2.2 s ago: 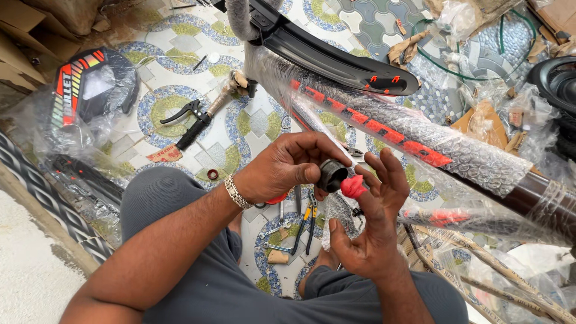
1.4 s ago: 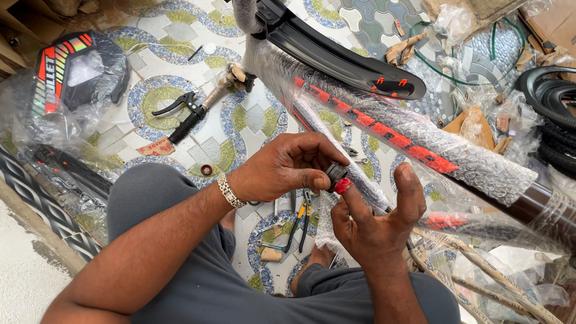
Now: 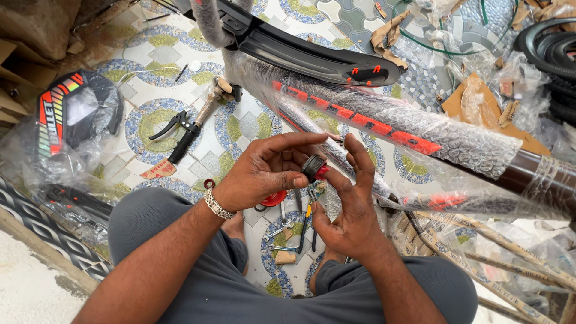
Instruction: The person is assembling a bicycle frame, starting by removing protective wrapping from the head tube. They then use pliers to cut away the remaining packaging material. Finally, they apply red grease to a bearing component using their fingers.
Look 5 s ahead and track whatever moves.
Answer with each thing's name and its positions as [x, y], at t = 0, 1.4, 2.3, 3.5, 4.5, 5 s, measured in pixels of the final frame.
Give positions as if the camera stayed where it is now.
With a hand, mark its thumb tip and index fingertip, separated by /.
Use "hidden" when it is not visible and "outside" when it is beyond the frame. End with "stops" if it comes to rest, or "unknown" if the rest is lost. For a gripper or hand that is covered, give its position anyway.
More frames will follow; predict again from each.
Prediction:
left hand: [304, 185]/[320, 141] [302, 178]/[317, 147] [299, 168]/[313, 145] [307, 183]/[325, 152] [305, 178]/[307, 145] [299, 164]/[318, 145]
right hand: [319, 205]/[322, 170] [314, 215]/[313, 172] [310, 213]/[318, 166] [332, 195]/[326, 177] [331, 216]/[332, 186] [340, 198]/[342, 170]

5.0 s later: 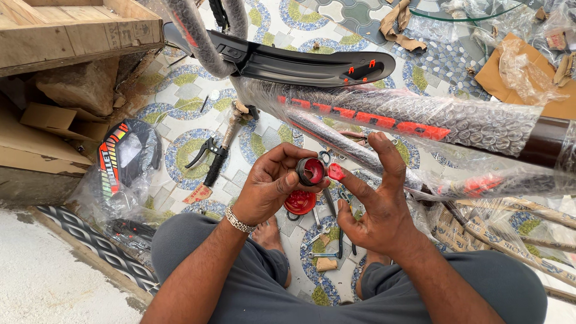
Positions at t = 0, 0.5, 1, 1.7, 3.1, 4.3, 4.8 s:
black metal bearing cup: [311, 171] [305, 171] [303, 171] [304, 171] [240, 213] [257, 212] [257, 212]
red grease tub: [300, 201] [300, 201] [300, 201] [300, 201] [300, 201] [281, 209] [281, 209]
left hand: [293, 176]/[312, 155] [286, 160]/[306, 157] [289, 156]/[306, 159] [293, 159]/[310, 160] [244, 222]/[238, 198] [284, 215]/[280, 208] [284, 217]/[280, 211]
right hand: [345, 201]/[335, 174] [345, 186]/[323, 172] [333, 189]/[317, 182] [331, 231]/[320, 193] [317, 255]/[313, 227] [310, 222]/[296, 224] [349, 207]/[317, 224]

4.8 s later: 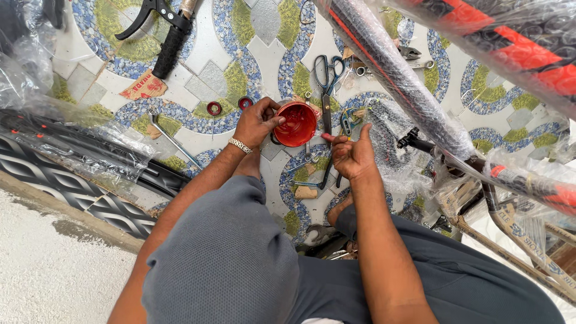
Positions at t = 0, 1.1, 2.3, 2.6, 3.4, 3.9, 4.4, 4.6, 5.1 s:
red grease tub: [294, 124] [292, 129] [293, 135] [291, 133] [292, 134] [294, 135] [292, 139] stops
left hand: [284, 122]/[278, 112] [284, 122]/[278, 117] [285, 126]/[278, 121] stops
right hand: [373, 123]/[323, 134] [317, 173]/[308, 142] [353, 116]/[308, 129] [352, 120]/[312, 135] [348, 134]/[324, 136] [310, 168]/[313, 130] [300, 165]/[299, 129] [322, 175]/[322, 141] [404, 140]/[344, 115]

